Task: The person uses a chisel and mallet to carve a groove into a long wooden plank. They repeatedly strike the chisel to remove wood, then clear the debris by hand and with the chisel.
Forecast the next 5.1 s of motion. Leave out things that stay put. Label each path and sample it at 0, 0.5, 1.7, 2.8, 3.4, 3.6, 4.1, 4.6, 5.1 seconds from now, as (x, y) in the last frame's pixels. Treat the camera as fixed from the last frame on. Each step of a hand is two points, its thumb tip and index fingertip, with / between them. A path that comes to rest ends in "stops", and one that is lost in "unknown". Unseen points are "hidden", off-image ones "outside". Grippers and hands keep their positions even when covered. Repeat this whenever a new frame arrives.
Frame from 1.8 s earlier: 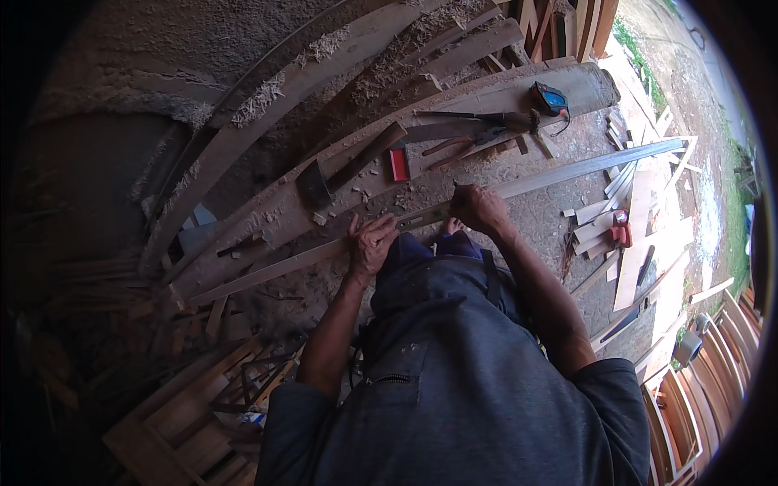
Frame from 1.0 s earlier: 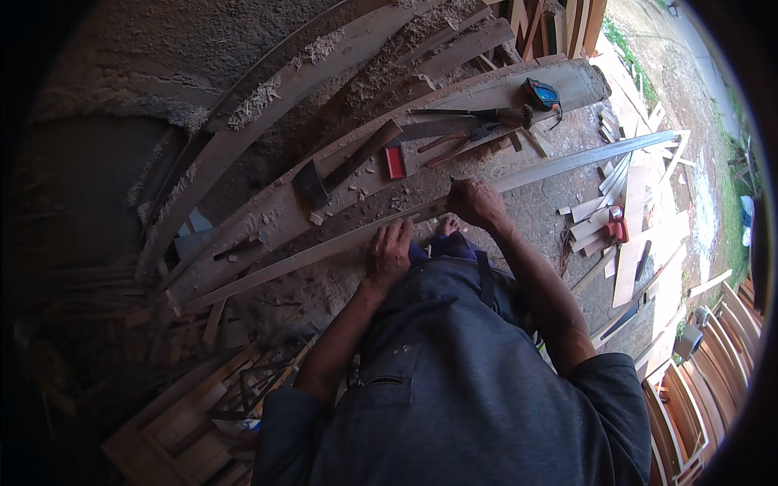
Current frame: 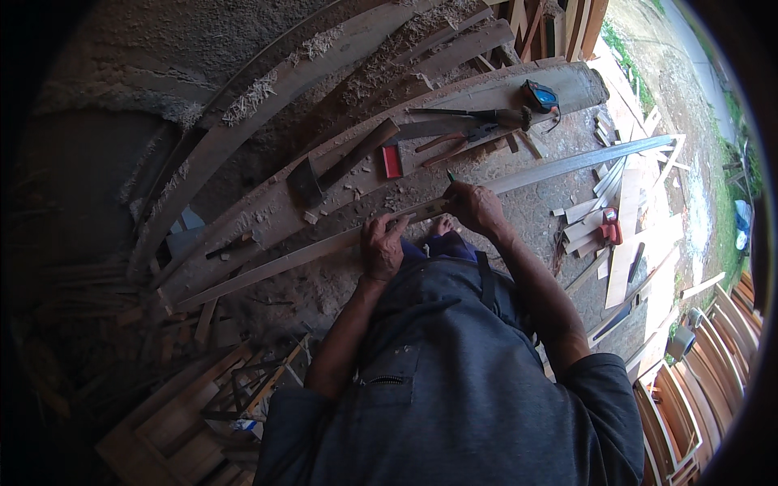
black mortise lock: (424, 210) (425, 211) (432, 214) hidden (433, 210) (433, 210) (410, 218) stops
left hand: (397, 228)/(406, 216) (399, 234)/(411, 216) (402, 239)/(415, 219) (406, 241)/(418, 217) (409, 237)/(415, 220) (407, 238)/(414, 220) (397, 236)/(390, 216) (396, 234)/(386, 214) (400, 231)/(394, 218)
right hand: (448, 204)/(448, 197) (447, 206)/(451, 199) (447, 189)/(443, 182) (397, 212)/(395, 210) (457, 194)/(457, 192) (446, 183)/(442, 181) (434, 218)/(435, 210) (429, 220)/(431, 209) (427, 220)/(430, 211)

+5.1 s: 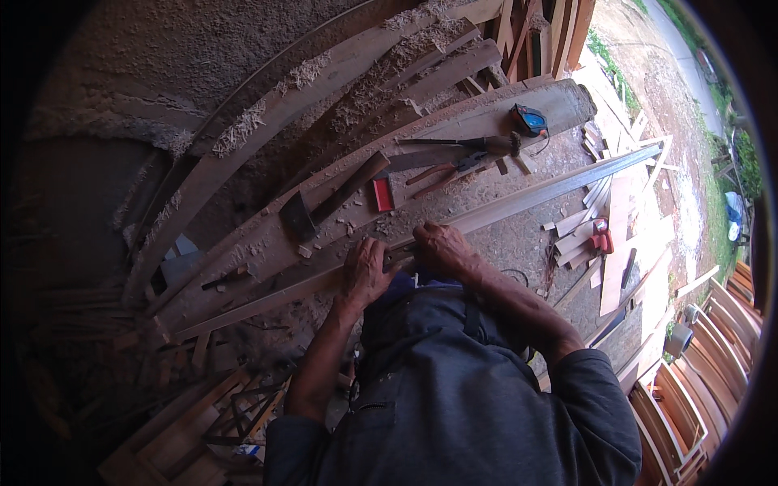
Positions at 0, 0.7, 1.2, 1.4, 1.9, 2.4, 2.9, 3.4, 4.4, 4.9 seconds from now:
black mortise lock: (400, 253) (519, 119) (560, 110) (558, 115) (560, 107) (558, 116) stops
hatchet with wooden handle: (320, 208) (320, 208) (320, 208) (320, 208) (320, 208) (320, 208) (323, 206) (353, 288) (417, 404) (421, 410)
chisel with gray-ended handle: (225, 278) (225, 278) (225, 278) (225, 278) (225, 278) (225, 278) (225, 278) (233, 274) (301, 246) (355, 262)
left hand: (394, 261)/(387, 248) (365, 222)/(352, 198) (367, 281)/(354, 259) (366, 281)/(354, 258) (371, 279)/(357, 258) (375, 276)/(362, 248) (300, 302)/(293, 277) (263, 269)/(256, 242) (378, 248)/(381, 212) (417, 281)/(427, 235)
right hand: (419, 250)/(423, 240) (524, 125)/(523, 121) (561, 110)/(560, 120) (562, 114)/(569, 118) (529, 106)/(532, 111) (468, 137)/(463, 120) (341, 206)/(338, 200) (357, 313)/(373, 301) (393, 401)/(415, 395) (390, 400)/(416, 396)

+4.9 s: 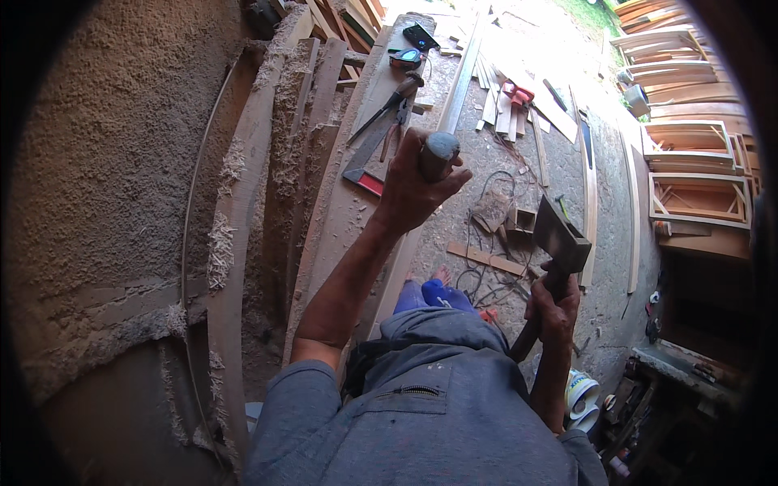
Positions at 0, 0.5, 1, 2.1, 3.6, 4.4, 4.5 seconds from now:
hatchet with wooden handle: (559, 255) (555, 257) (553, 265) (569, 207) (507, 243) (624, 207) (469, 181)
chisel with gray-ended handle: (439, 154) (434, 166) (433, 170) (424, 185) (410, 190) (436, 191) (439, 181)
left hand: (466, 176)/(443, 142) (472, 173)/(451, 168) (461, 171)/(440, 169) (445, 185)/(434, 173) (423, 177)/(415, 182) (450, 189)/(437, 185) (449, 191)/(441, 184)
right hand: (534, 284)/(544, 264) (527, 290)/(538, 266) (526, 296)/(536, 274) (508, 227)/(540, 183) (491, 271)/(498, 252) (527, 223)/(548, 189) (496, 221)/(502, 201)

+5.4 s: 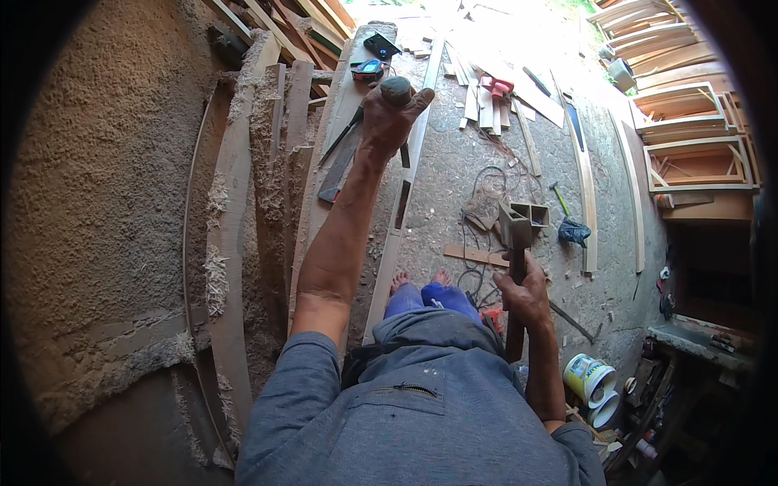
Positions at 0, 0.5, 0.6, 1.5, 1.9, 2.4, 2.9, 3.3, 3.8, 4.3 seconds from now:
hatchet with wooden handle: (518, 243) (516, 245) (515, 245) (656, 60) (434, 119) (490, 154) (489, 156) (631, 42) (468, 146) (514, 291)
chisel with gray-ended handle: (397, 100) (410, 93) (408, 93) (404, 108) (400, 108) (394, 109) (400, 105) (426, 112) (406, 111) (317, 195)
left hand: (433, 96)/(412, 96) (436, 98)/(427, 103) (435, 97)/(426, 102) (427, 110)/(416, 115) (424, 116)/(422, 115) (417, 109)/(408, 117) (422, 107)/(414, 114) (448, 120)/(436, 118) (427, 118)/(418, 118) (343, 191)/(321, 193)

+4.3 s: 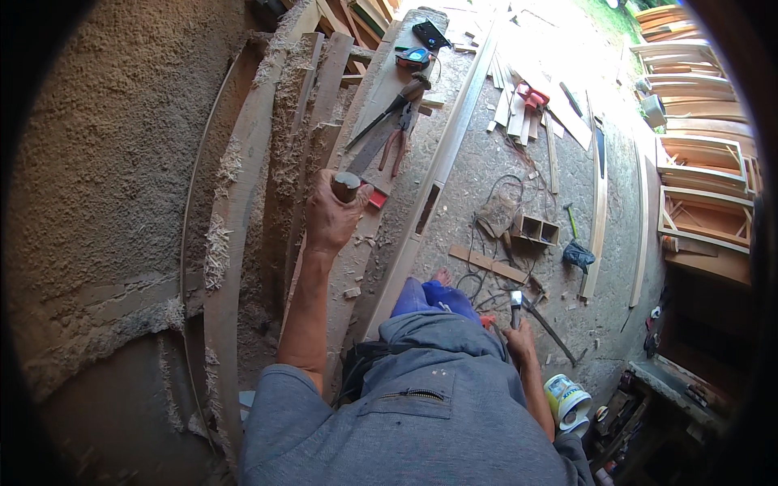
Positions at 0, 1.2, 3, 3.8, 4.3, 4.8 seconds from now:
hatchet with wooden handle: (515, 309) (491, 329) (448, 268) (557, 211) (596, 209) (560, 267)
chisel with gray-ended handle: (345, 188) hidden hidden (363, 282) hidden hidden
chisel with light wooden handle: hidden hidden (488, 265) (502, 175) (387, 117) (435, 142)
left hand: (372, 186)/(347, 184) (360, 252)/(347, 223) (453, 269)/(452, 280) (522, 242)/(529, 223) (417, 129)/(409, 118) (461, 157)/(442, 129)
right hand: (503, 330)/(509, 327) (486, 330)/(487, 339) (493, 258)/(489, 253) (533, 263)/(522, 242) (558, 255)/(564, 215) (529, 302)/(539, 273)

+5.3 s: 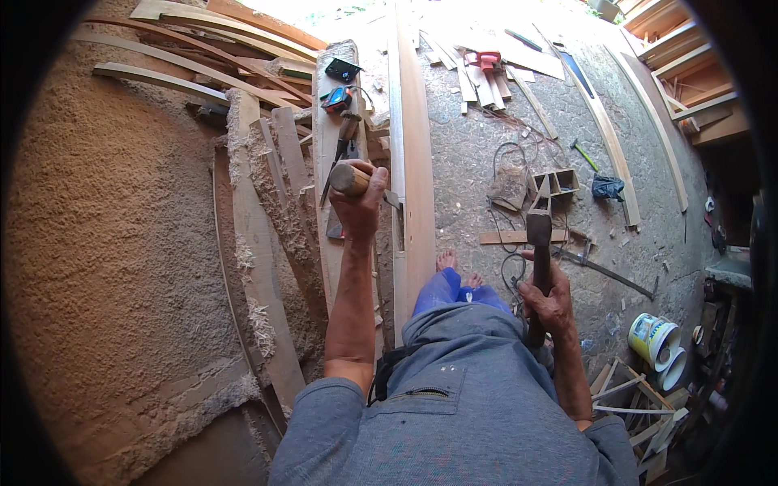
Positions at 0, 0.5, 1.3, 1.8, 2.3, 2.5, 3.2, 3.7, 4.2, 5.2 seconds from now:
hatchet with wooden handle: (540, 239) (529, 236) (406, 188) (470, 201) (466, 196) (444, 190) (419, 193) (493, 206) (489, 202) (410, 161)
chisel with light wooden handle: (356, 183) (358, 189) (359, 206) (362, 187) (362, 189) (373, 192) (366, 216) (358, 195) (360, 196) (370, 198)
left hand: (382, 169)/(372, 170) (383, 173)/(374, 179) (389, 188)/(377, 184) (389, 174)/(380, 180) (392, 176)/(383, 181) (402, 183)/(393, 185) (396, 195)/(388, 197) (385, 180)/(377, 186) (387, 180)/(378, 185) (400, 189)/(387, 178)
right hand: (519, 287)/(526, 253) (512, 285)/(519, 251) (449, 232)/(437, 194) (471, 249)/(478, 198) (468, 243)/(473, 194) (462, 235)/(461, 185) (453, 238)/(444, 197) (483, 251)/(494, 214) (480, 246)/(490, 213) (449, 210)/(439, 161)

